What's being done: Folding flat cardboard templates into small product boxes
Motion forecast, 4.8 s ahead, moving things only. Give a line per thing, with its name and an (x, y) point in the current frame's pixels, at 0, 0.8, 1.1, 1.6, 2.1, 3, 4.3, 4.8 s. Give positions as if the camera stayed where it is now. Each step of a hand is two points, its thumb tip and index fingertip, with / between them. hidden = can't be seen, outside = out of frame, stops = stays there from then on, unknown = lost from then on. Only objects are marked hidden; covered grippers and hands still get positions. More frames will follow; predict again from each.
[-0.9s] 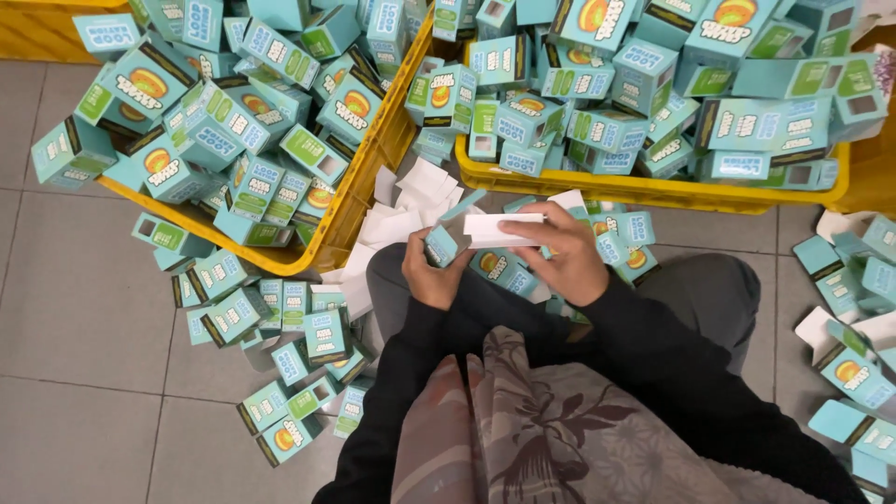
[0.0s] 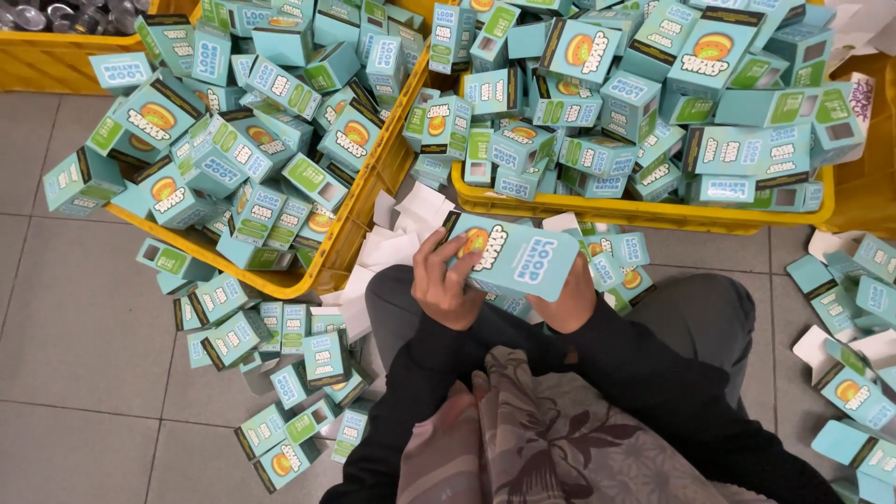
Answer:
teal printed product box: (510, 258) (475, 246) (504, 276) (522, 314) (510, 284) (513, 282) (523, 287) (522, 282)
white cardboard divider insert: hidden (471, 254) (498, 283) (518, 289) hidden hidden hidden hidden
left hand: (482, 241)/(479, 251) (521, 277)/(470, 233) (547, 328)/(499, 258) (530, 325)/(512, 304) (551, 315)/(453, 239) (549, 308)/(457, 232) (542, 317)/(469, 230) (542, 313)/(466, 227)
right hand: (526, 257)/(540, 287) (550, 275)/(556, 249) (538, 317)/(542, 267) (556, 319)/(554, 305) (537, 285)/(532, 258) (547, 255)/(522, 247) (522, 275)/(508, 251) (526, 270)/(510, 245)

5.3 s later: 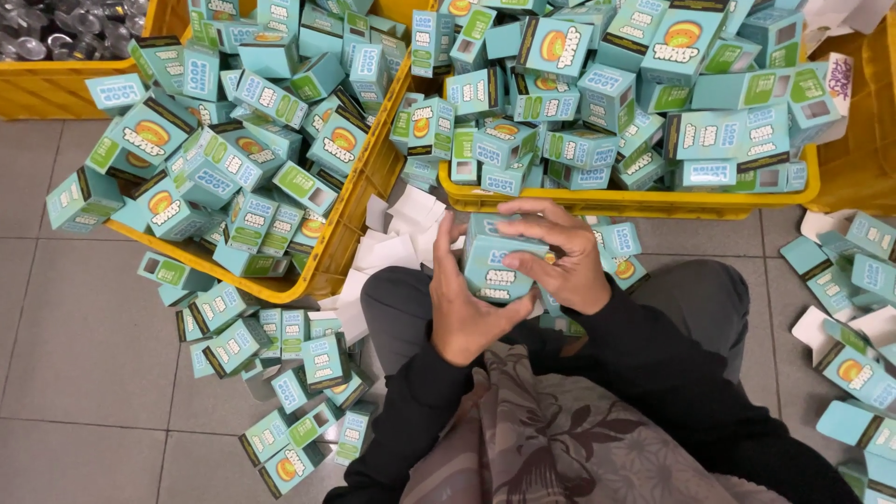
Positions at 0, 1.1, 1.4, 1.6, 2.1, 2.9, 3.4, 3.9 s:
left hand: (533, 290)/(442, 211) (518, 304)/(481, 230) (518, 298)/(483, 233) (520, 298)/(485, 237) (524, 293)/(480, 230) (523, 291)/(468, 225) (529, 283)/(441, 217) (534, 285)/(477, 231)
right hand: (499, 264)/(498, 228) (510, 266)/(495, 250) (518, 266)/(507, 235) (522, 263)/(507, 240) (533, 244)/(509, 231) (561, 250)/(507, 217) (524, 270)/(497, 227) (514, 266)/(502, 237)

